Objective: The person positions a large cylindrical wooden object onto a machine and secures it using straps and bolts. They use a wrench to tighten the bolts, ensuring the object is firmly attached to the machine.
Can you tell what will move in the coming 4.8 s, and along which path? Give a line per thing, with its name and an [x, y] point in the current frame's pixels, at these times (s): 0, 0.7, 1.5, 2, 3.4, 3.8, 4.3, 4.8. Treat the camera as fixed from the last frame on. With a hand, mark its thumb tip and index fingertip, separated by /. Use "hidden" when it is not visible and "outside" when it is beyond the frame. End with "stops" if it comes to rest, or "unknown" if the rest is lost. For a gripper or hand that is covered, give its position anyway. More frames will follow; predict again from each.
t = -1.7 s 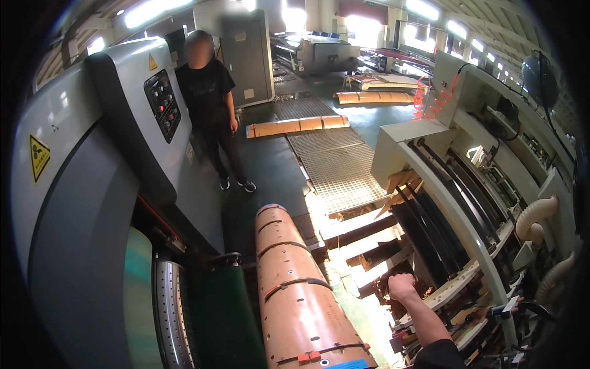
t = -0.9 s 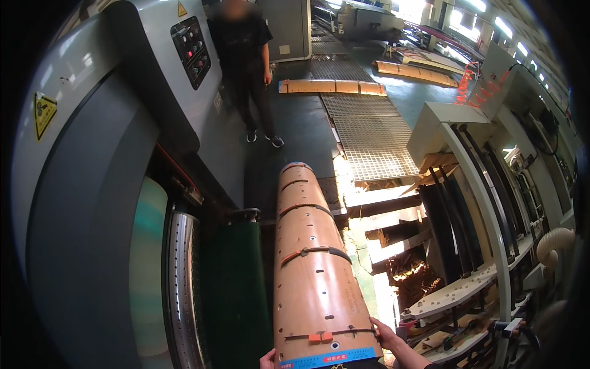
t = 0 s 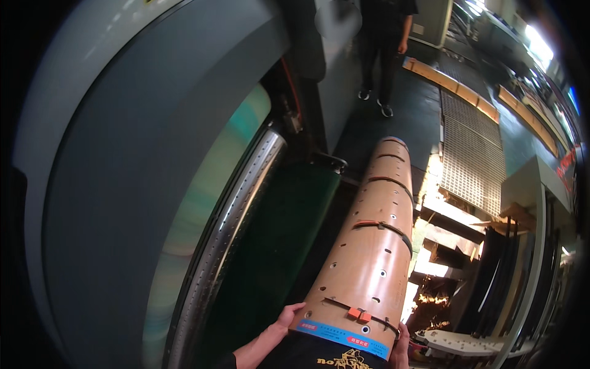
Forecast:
curved wooden die board: [378, 232] [374, 232] [383, 232] [382, 232] [368, 241] [374, 235] [373, 230] [360, 237]
left hand: [303, 304]/[313, 307] [304, 307]/[316, 310] [296, 298]/[301, 303] [299, 300]/[304, 302] [311, 303]/[321, 307] [308, 302]/[321, 305] [301, 299]/[315, 302] [288, 305]/[303, 308]
right hand: [401, 322]/[389, 320] [402, 323]/[391, 322] [395, 324]/[383, 320] [394, 322]/[389, 318] [407, 319]/[395, 316] [405, 323]/[394, 321] [401, 324]/[389, 324] [389, 336]/[379, 333]

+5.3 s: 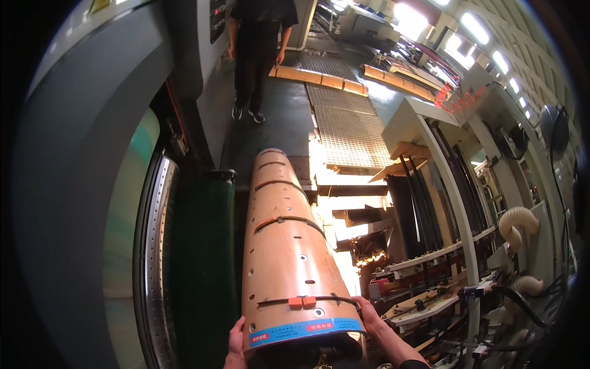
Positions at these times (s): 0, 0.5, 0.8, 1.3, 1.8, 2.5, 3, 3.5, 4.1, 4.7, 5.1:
curved wooden die board: [286, 229] [297, 254] [286, 263] [269, 276] [277, 267] [276, 260] [252, 355] outside outside outside outside
left hand: [241, 319]/[256, 314] [266, 343]/[280, 338] [265, 344]/[281, 338] [249, 365]/[270, 346] [306, 348]/[307, 341] outside outside outside outside outside outside
right hand: [354, 299]/[343, 304] [368, 313]/[359, 319] [370, 310]/[358, 314] [373, 307]/[358, 310] [369, 311]/[355, 314] [334, 338]/[319, 345] outside outside unknown

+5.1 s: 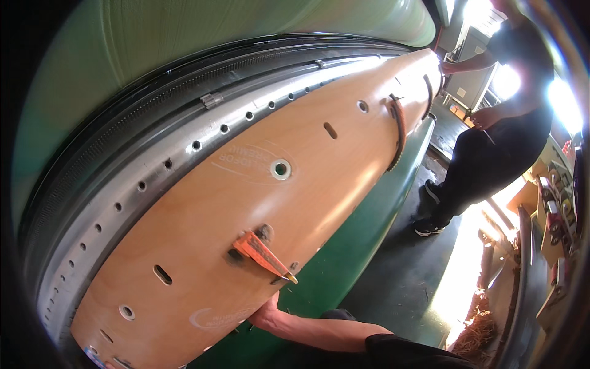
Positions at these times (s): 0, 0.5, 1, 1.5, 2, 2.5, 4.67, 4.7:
curved wooden die board: [277, 194] [239, 255] [266, 219] [285, 236] [236, 235] [233, 221] [188, 245] [189, 245]
left hand: [108, 364]/[107, 358] [112, 368]/[110, 364] [234, 357]/[242, 346] outside/[208, 329] [200, 335]/[194, 298] [195, 316]/[182, 283] [198, 333]/[191, 301] [197, 333]/[191, 302]
right hand: [269, 272]/[243, 271] [275, 274]/[253, 270] [272, 286]/[242, 279] [265, 291]/[233, 291] [251, 296]/[238, 287] [245, 249]/[233, 237] [207, 270]/[204, 255] [205, 270]/[202, 256]

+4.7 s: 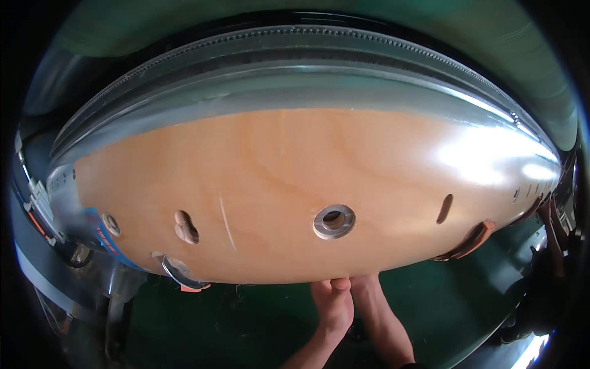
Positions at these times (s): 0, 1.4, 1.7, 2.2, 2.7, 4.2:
curved wooden die board: [369, 196] [411, 200] [447, 199] [451, 195] [458, 196] [436, 189]
left hand: [335, 285]/[337, 251] [320, 285]/[319, 238] [313, 280]/[320, 230] [317, 286]/[316, 228] [331, 279]/[335, 232] [359, 265]/[365, 246]
right hand: [351, 235]/[350, 221] [332, 234]/[330, 221] [324, 218]/[322, 208] [330, 217]/[326, 207] [323, 221]/[319, 213] [427, 223]/[421, 222]

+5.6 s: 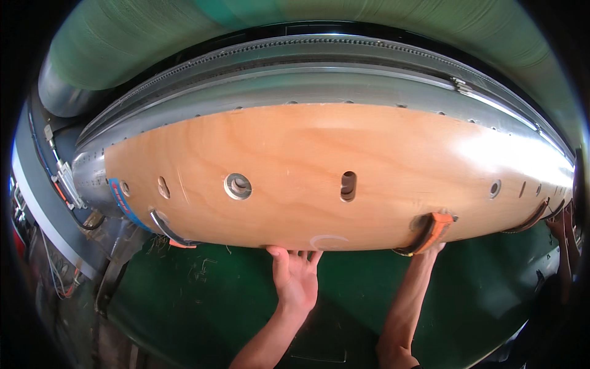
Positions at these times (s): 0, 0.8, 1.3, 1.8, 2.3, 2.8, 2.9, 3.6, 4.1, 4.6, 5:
curved wooden die board: [369, 178] [363, 174] [366, 180] [375, 178] [437, 179] [439, 177] [438, 177] [434, 180] [386, 179] [377, 180] [375, 208]
left hand: [267, 253]/[284, 221] [281, 253]/[299, 224] [277, 256]/[291, 233] [295, 255]/[297, 225] [255, 250]/[281, 207] [258, 249]/[284, 207] [258, 249]/[284, 208] [278, 244]/[297, 204] [281, 247]/[300, 213] [283, 250]/[298, 212] [282, 264]/[294, 230]
right hand: [446, 222]/[435, 214] [453, 225]/[450, 208] [448, 222]/[438, 204] [464, 214]/[449, 193] [441, 218]/[424, 194] [437, 217]/[422, 195] [436, 217]/[423, 195] [444, 217]/[428, 196] [459, 222]/[445, 200] [433, 216]/[429, 210] [424, 225]/[420, 221]

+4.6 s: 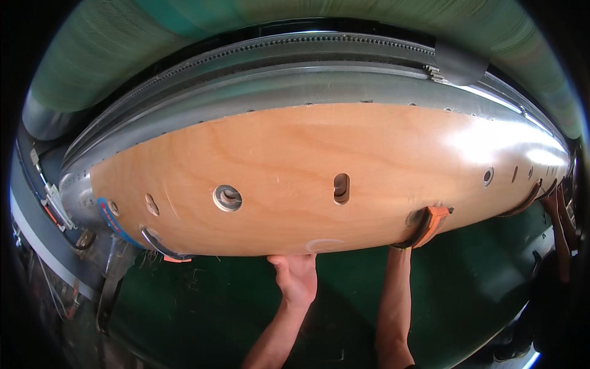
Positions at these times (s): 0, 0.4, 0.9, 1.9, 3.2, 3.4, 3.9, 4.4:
curved wooden die board: [364, 178] [364, 207] [366, 200] [368, 175] [359, 171] [354, 174] [374, 172] [380, 169]
left hand: [266, 261]/[282, 218] [268, 273]/[279, 236] [259, 270]/[272, 230] [289, 263]/[297, 227] [290, 255]/[300, 223] [275, 260]/[284, 230] [284, 257]/[291, 246] [256, 257]/[272, 225]
right hand: [426, 210]/[422, 204] [417, 221]/[413, 216] [415, 219]/[413, 214] [434, 210]/[438, 201] [432, 202]/[448, 195] [422, 201]/[435, 195] [445, 204]/[443, 198] [433, 211]/[423, 190]

